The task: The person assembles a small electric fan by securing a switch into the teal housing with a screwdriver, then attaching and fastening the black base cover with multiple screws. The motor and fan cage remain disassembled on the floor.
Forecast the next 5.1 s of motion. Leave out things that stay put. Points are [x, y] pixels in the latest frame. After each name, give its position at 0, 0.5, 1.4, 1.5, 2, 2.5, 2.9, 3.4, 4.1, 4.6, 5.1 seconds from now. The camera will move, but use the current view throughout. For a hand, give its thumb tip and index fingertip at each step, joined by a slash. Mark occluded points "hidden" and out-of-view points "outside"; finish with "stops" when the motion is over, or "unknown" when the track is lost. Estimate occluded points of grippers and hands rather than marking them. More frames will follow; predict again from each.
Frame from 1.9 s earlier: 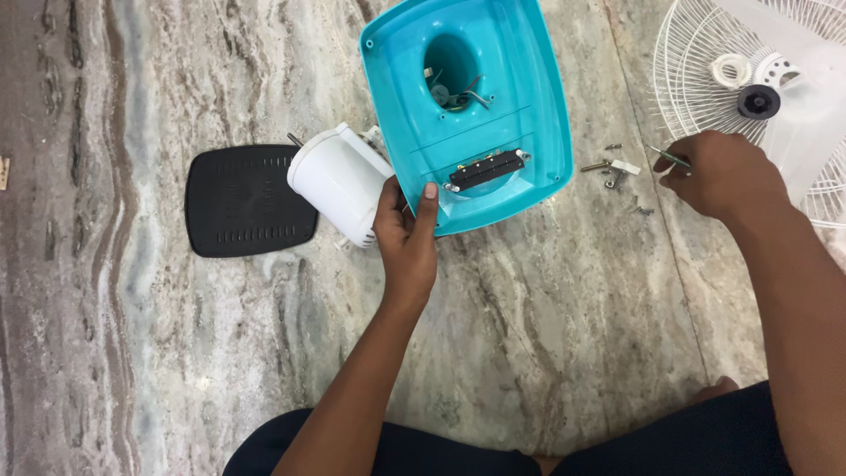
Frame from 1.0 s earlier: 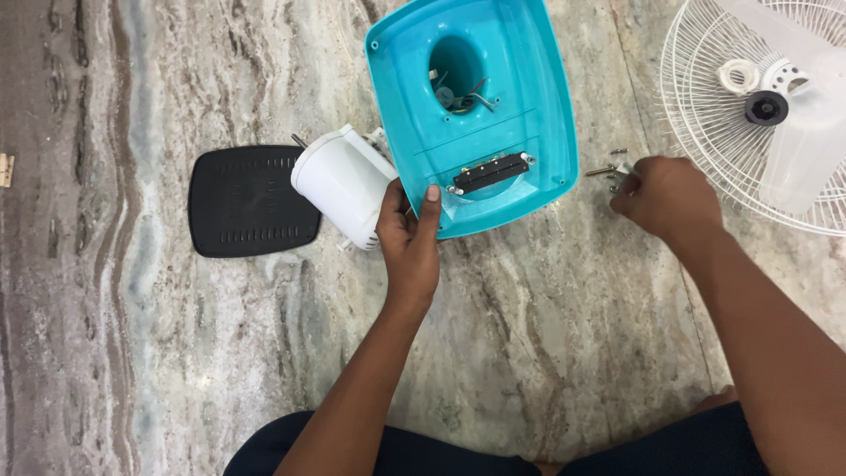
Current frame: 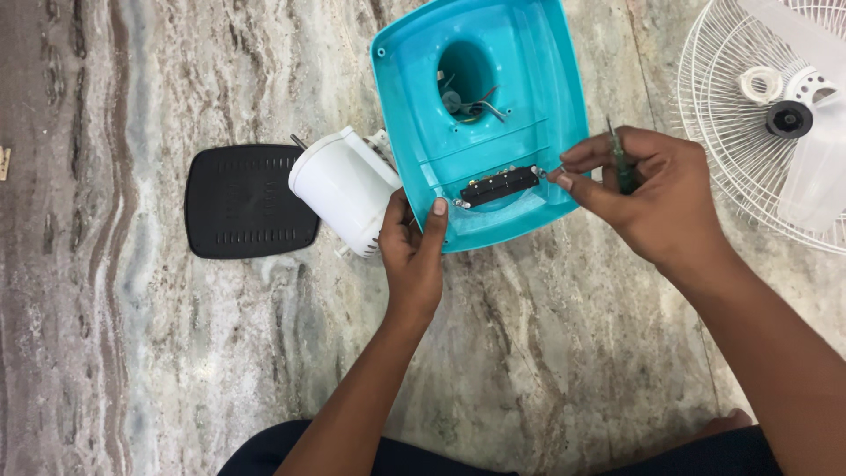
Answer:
green-handled screwdriver: [619, 159] [615, 163] [600, 168] [602, 167] [602, 166] [594, 176] [587, 174] [581, 171] [602, 195] [599, 195] [574, 188]
left hand: [440, 203]/[436, 185] [444, 204]/[436, 181] [448, 205]/[440, 184] [448, 205]/[440, 185] [451, 206]/[443, 187] [454, 206]/[445, 189] [453, 207]/[446, 188] [459, 210]/[444, 188] [464, 212]/[444, 189] stops
right hand: [562, 180]/[569, 166] [568, 177]/[567, 164] [557, 189]/[559, 175] [558, 188]/[562, 176] [557, 184]/[560, 176] [555, 186]/[561, 172] [555, 188]/[561, 172] [551, 196]/[558, 159] [583, 202]/[587, 191] [581, 202]/[584, 189] [580, 196]/[588, 192]

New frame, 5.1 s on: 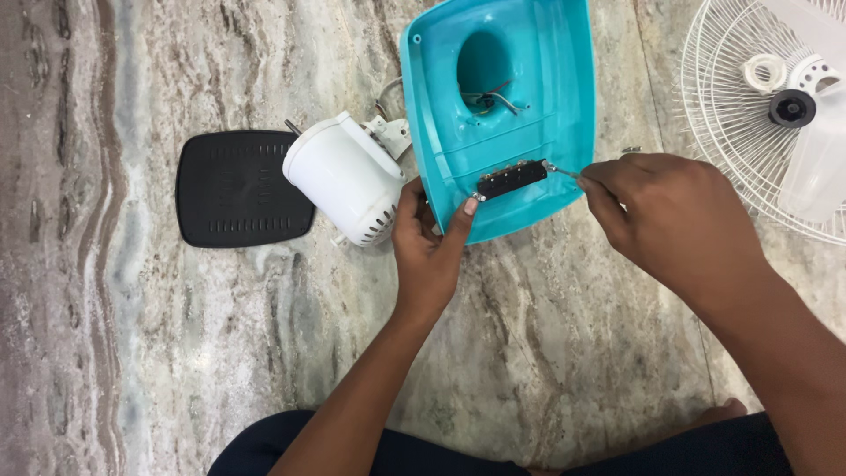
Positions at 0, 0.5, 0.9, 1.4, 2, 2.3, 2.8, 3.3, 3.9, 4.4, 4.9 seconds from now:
green-handled screwdriver: [582, 177] [585, 181] [586, 179] [569, 176] [559, 177] [559, 177] [558, 177] [558, 177] [565, 172] [561, 182] [571, 181]
small metal screw: [549, 165] [544, 165] [544, 165] [537, 164] [534, 165] stops
left hand: [470, 204]/[447, 177] [467, 202]/[444, 176] [468, 201]/[443, 174] [466, 200]/[441, 173] [460, 199]/[437, 173] [463, 199]/[437, 170] [460, 197]/[436, 170] [461, 196]/[437, 169] [454, 195]/[431, 168] stops
right hand: [588, 186]/[596, 182] [586, 193]/[592, 186] [583, 189]/[594, 185] [574, 185]/[586, 184] [563, 183]/[581, 188] [567, 186]/[578, 177] [561, 187]/[582, 196] [558, 184]/[577, 192] [569, 183]/[575, 180] [560, 189]/[580, 189] [567, 189]/[576, 186]

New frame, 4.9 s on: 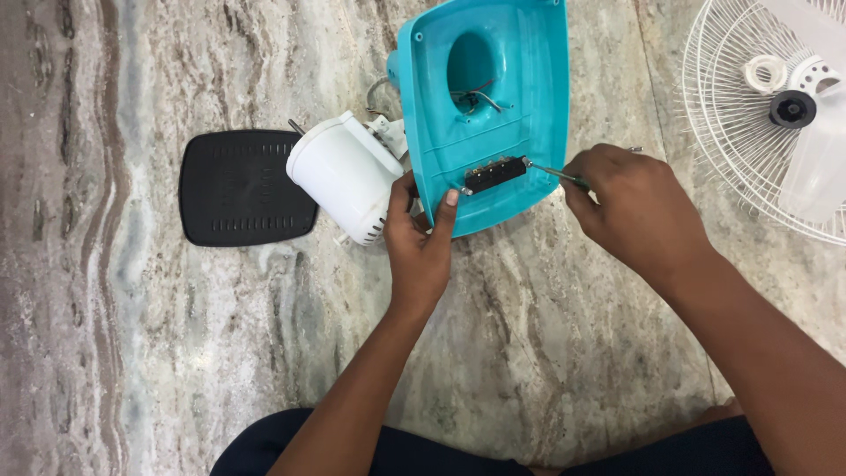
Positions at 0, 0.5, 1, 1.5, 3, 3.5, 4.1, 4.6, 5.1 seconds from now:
teal plastic fan housing: [481, 114] [484, 116] [488, 116] [485, 115] [486, 134] [479, 132] [476, 131] [482, 132] [486, 132]
green-handled screwdriver: [570, 178] [571, 180] [572, 183] [559, 176] [550, 192] [545, 192] [542, 187] [504, 219] [504, 217]
small metal screw: [527, 163] [527, 164] [530, 164] [526, 164] [515, 174] [511, 172] [510, 170] hidden hidden
left hand: [453, 192]/[432, 167] [454, 195]/[432, 167] [454, 193]/[436, 169] [451, 193]/[432, 169] [447, 198]/[447, 190] [446, 201]/[444, 189] [445, 201]/[444, 187] [453, 198]/[450, 199] [456, 198]/[453, 198]
right hand: [566, 186]/[575, 184] [562, 189]/[575, 182] [558, 196]/[573, 172] [566, 184]/[568, 182] [546, 202]/[545, 194] [537, 192]/[536, 191] [528, 188]/[531, 196] [499, 223]/[495, 213] [496, 222]/[494, 214]

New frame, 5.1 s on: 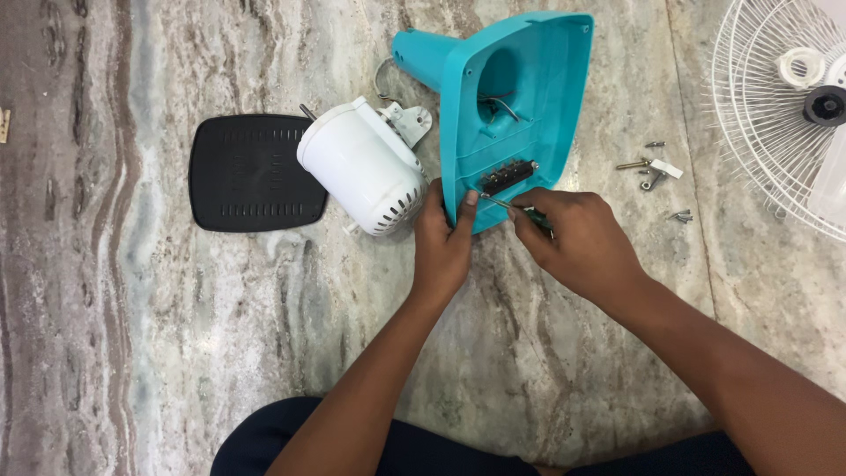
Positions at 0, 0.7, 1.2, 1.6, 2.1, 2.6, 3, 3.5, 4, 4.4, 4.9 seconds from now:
teal plastic fan housing: [510, 122] [506, 122] [499, 123] [499, 129] [517, 148] [568, 180] [570, 181] [549, 173] [536, 169] [557, 170] [553, 185]
green-handled screwdriver: [525, 214] [512, 220] [512, 216] [562, 184] [672, 118] [566, 176] [559, 178] [626, 157] [633, 170] [581, 183] [601, 167]
white capacitor with wires: hidden hidden hidden hidden [487, 103] [497, 113] [506, 121] [518, 133] [509, 141] hidden hidden
left hand: [474, 191]/[470, 190] [477, 194]/[465, 192] [472, 196]/[464, 189] [474, 195]/[463, 184] [450, 184]/[458, 164] [507, 210]/[504, 203] [506, 213]/[509, 214] [476, 208]/[489, 204] [465, 202]/[472, 187] [510, 211]/[474, 173] [403, 167]/[304, 143]
right hand: [516, 219]/[514, 209] [510, 223]/[506, 220] [511, 217]/[500, 223] [551, 192]/[545, 192] [624, 128]/[637, 127] [568, 189]/[570, 157] [568, 197]/[559, 178] [584, 197]/[569, 149] [588, 211]/[573, 158] [572, 215]/[571, 170] [591, 197]/[582, 157]

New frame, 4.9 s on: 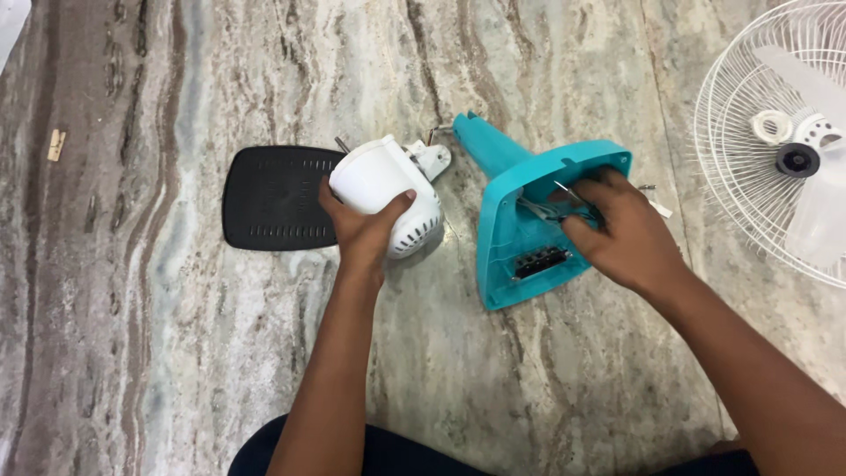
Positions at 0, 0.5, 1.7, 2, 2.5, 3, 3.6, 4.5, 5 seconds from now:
teal plastic fan housing: [539, 213] [550, 214] [518, 207] [510, 187] [518, 200] [528, 203] [529, 191] [524, 192] [522, 194]
green-handled screwdriver: [578, 198] [569, 218] [602, 206] [585, 208] [618, 201] [663, 193] [598, 207] [586, 232] [579, 247]
white fan motor: [385, 193] [370, 189] [359, 195] stops
white capacitor with wires: hidden hidden [513, 188] [549, 169] [571, 182] [603, 162] [544, 226] [520, 287] [558, 225]
left hand: [414, 199]/[331, 179] [395, 211]/[315, 128] [468, 211]/[456, 173] [457, 196]/[438, 161] [470, 208]/[457, 172] [484, 216]/[474, 187] [473, 205]/[459, 176] [467, 200]/[451, 171] [466, 198]/[448, 169]
right hand: [571, 223]/[563, 191] [548, 226]/[565, 207] [559, 219]/[569, 225] [567, 228]/[584, 207] [558, 206]/[579, 157] [626, 156]/[631, 153] [553, 238]/[546, 213] [540, 290]/[508, 280] [594, 227]/[561, 214]

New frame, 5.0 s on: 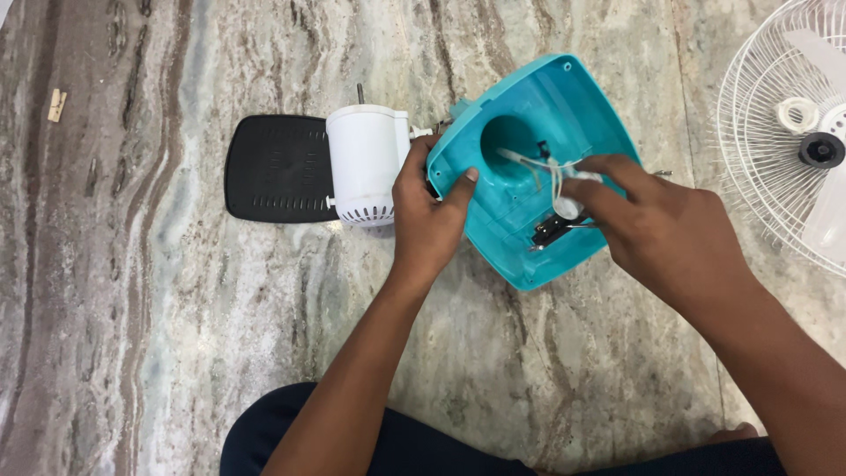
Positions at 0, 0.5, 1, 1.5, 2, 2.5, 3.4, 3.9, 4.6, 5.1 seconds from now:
teal plastic fan housing: [533, 169] [542, 180] [541, 170] [537, 169] [533, 168] [533, 170] [556, 169] [566, 177] [579, 160] [579, 160]
green-handled screwdriver: [590, 223] [616, 222] [651, 202] [593, 245] [629, 200] [619, 193] [666, 159] [659, 164] [736, 142] [731, 144]
white capacitor with wires: [568, 201] [574, 183] [593, 160] [538, 244] [555, 193] [546, 209] [571, 199] [571, 215] [583, 205] [583, 205]
left hand: [475, 172]/[457, 142] [452, 173]/[478, 116] [446, 159]/[461, 114] [441, 146]/[446, 108] [442, 145]/[446, 108] [442, 145]/[449, 112] [445, 140]/[428, 108] [388, 160]/[320, 127] [394, 161]/[315, 125] [389, 152]/[348, 110]
right hand: [605, 203]/[572, 189] [568, 204]/[579, 170] [613, 179]/[590, 166] [559, 263]/[530, 236] [571, 205]/[575, 174] [567, 207]/[583, 196] [636, 168]/[633, 177] [636, 167]/[632, 170] [705, 158]/[702, 142] [710, 151]/[714, 147]

